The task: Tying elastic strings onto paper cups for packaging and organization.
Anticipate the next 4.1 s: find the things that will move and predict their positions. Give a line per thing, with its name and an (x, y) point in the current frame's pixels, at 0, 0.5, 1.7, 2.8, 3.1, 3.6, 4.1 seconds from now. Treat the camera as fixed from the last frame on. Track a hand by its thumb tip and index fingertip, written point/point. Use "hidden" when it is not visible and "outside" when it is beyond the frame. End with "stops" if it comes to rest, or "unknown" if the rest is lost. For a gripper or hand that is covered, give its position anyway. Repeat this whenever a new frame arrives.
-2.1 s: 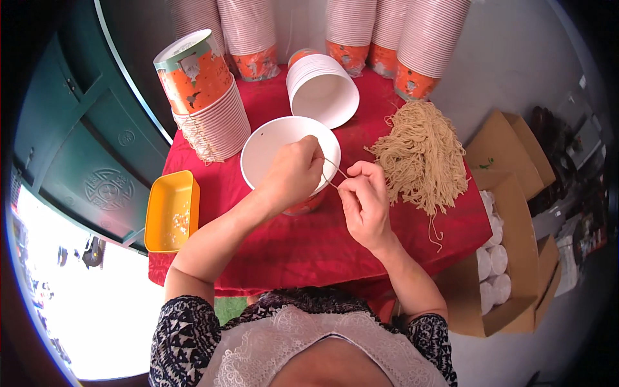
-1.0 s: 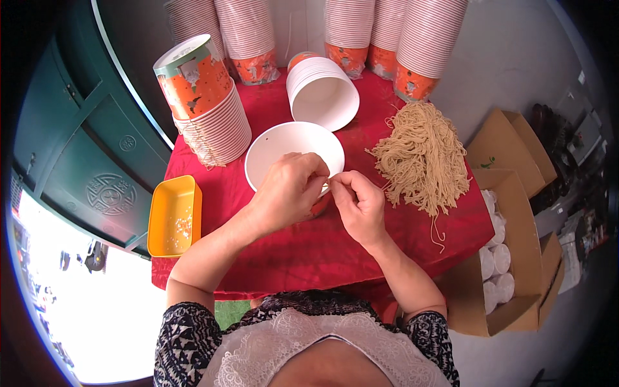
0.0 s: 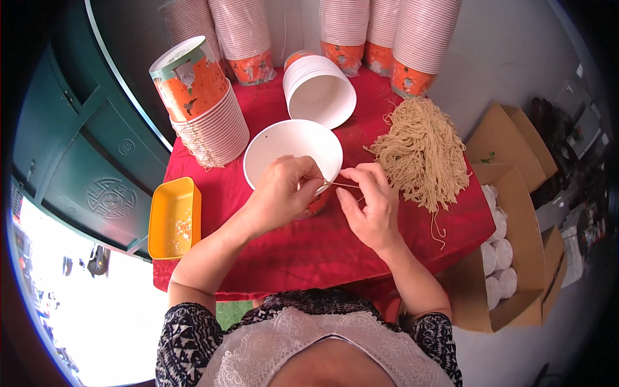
orange paper cup with white interior: (293, 162) (293, 162) (286, 181) (280, 191) stops
beige elastic string: (340, 185) (340, 182) (352, 163) (349, 180) (332, 182) stops
left hand: (316, 183)/(313, 182) (312, 187)/(309, 185) (255, 211)/(258, 205) (315, 263)/(315, 261) (303, 269)/(297, 266) (276, 247)/(273, 245) (255, 227)/(255, 228)
right hand: (342, 189)/(346, 173) (363, 176)/(362, 189) (379, 171)/(366, 187) (364, 194)/(354, 202) (316, 259)/(312, 236) (309, 255)/(316, 254) (306, 250)/(319, 257)

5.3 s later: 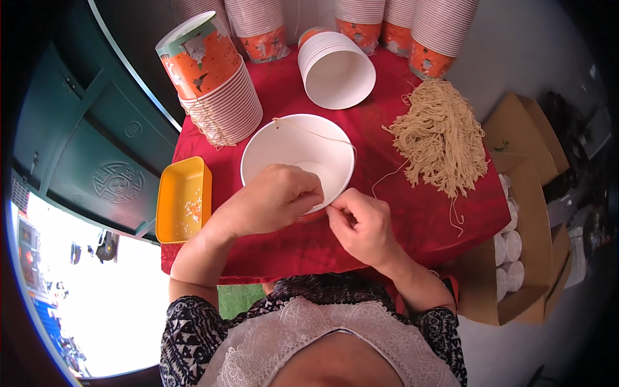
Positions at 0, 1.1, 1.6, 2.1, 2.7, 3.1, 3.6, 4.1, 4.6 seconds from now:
beige elastic string: (350, 147) (357, 155) (346, 147) (338, 166) stops
left hand: (317, 201)/(315, 200) (339, 196)/(334, 199) (336, 191)/(333, 192) (333, 195)/(326, 186) (335, 184)/(328, 184) (333, 191)/(327, 187) (323, 184)/(324, 176) (326, 185)/(324, 181) (322, 180)/(317, 177)
right hand: (330, 208)/(338, 208) (366, 190)/(365, 185) (357, 186)/(356, 178) (345, 190)/(343, 178) (344, 194)/(352, 190) (347, 185)/(351, 182) (345, 181)/(344, 176) (342, 183)/(338, 173) (343, 193)/(348, 193)

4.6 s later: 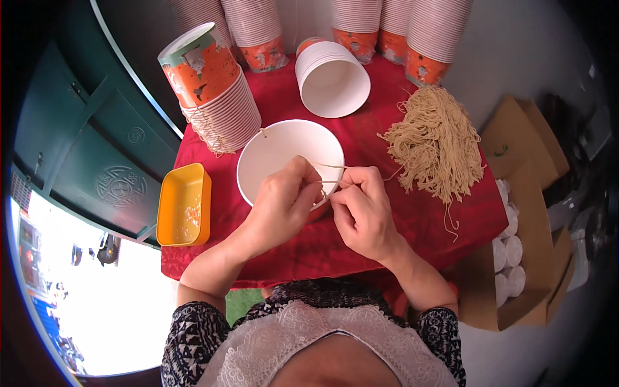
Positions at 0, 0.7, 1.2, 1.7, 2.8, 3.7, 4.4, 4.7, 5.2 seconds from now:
orange paper cup with white interior: (290, 164) (289, 159) (292, 160) (295, 162) (302, 166) stops
left hand: (315, 186)/(310, 184) (309, 172)/(305, 172) (313, 180)/(311, 180) (313, 182)/(311, 183) (315, 214)/(314, 208) (313, 198)/(317, 193) (307, 197)/(307, 187) (312, 196)/(316, 193) (313, 204)/(319, 198)
right hand: (336, 199)/(340, 199) (340, 210)/(344, 206) (336, 199)/(340, 181) (333, 202)/(337, 200) (330, 201)/(337, 194) (329, 205)/(331, 201) stops

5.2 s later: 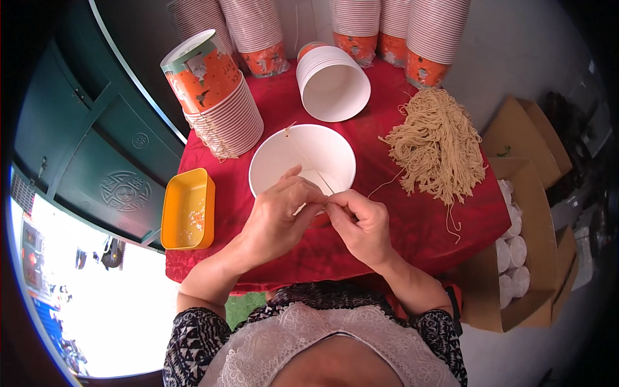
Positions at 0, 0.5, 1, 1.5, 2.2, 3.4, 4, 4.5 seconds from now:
orange paper cup with white interior: (302, 169) (304, 172) (304, 173) (303, 172) (294, 162) (133, 80) (189, 48) (199, 61)
beige elastic string: (325, 183) (358, 171) (326, 195) (325, 193) (327, 146) (160, 120) hidden hidden
left hand: (314, 208)/(319, 202) (307, 208)/(311, 206) (302, 213)/(310, 212) (304, 212)/(310, 207) (257, 215)/(236, 195) (97, 99)/(95, 95) (158, 42)/(157, 38) (173, 45)/(178, 42)
right hand: (328, 208)/(328, 205) (349, 212)/(355, 200) (349, 210)/(355, 215) (346, 202)/(353, 207) (346, 186)/(346, 180) (379, 208)/(375, 203) (377, 213)/(373, 210) (376, 216)/(372, 212)

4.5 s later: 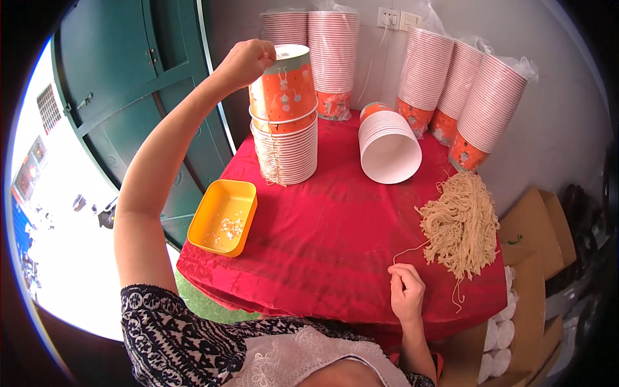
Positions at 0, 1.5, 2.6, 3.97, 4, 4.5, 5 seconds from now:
orange paper cup with white interior: (391, 157) (391, 157) (391, 156) (364, 193) (364, 196) (352, 215) (357, 216)
beige elastic string: (409, 250) (409, 250) (409, 250) (409, 250) (409, 250) (394, 260) (390, 262)
left hand: (267, 59)/(272, 58) (268, 72)/(271, 69) (365, 148)/(361, 140) (330, 168)/(326, 171) (327, 173)/(323, 177) (310, 195)/(308, 208) (315, 235)/(316, 242)

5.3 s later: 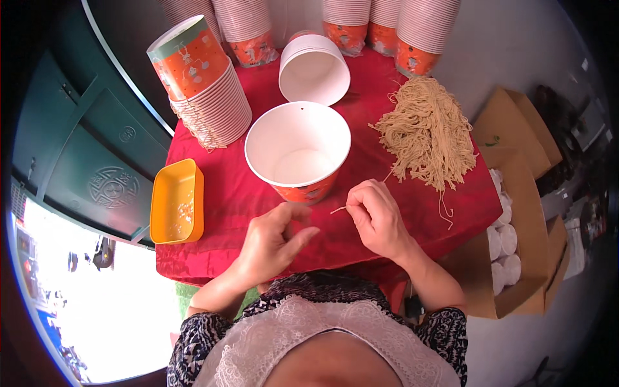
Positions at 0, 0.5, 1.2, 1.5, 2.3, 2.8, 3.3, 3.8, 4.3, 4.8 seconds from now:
orange paper cup with white interior: (298, 151) (298, 151) (301, 152) (299, 155) (303, 171) (303, 171) (301, 169) stops
beige elastic string: (383, 181) (372, 192) (384, 191) (385, 192) (384, 194) (381, 190) (380, 189) (380, 189) (390, 190) (343, 191)
left hand: (311, 232)/(305, 215) (307, 228)/(306, 224) (280, 192)/(283, 184) (276, 192)/(279, 184) (284, 206)/(286, 191) (307, 207)/(323, 190) (318, 206)/(315, 204) (319, 199)/(302, 209) (331, 202)/(334, 199) (334, 200)/(331, 201)
right hand: (350, 206)/(357, 205) (326, 228)/(332, 222) (344, 222)/(351, 224) (345, 224)/(353, 226) (340, 224)/(349, 229) (334, 219)/(342, 222) (330, 215)/(337, 214) (329, 216)/(335, 216) (351, 216)/(353, 206) (356, 202)/(355, 198)

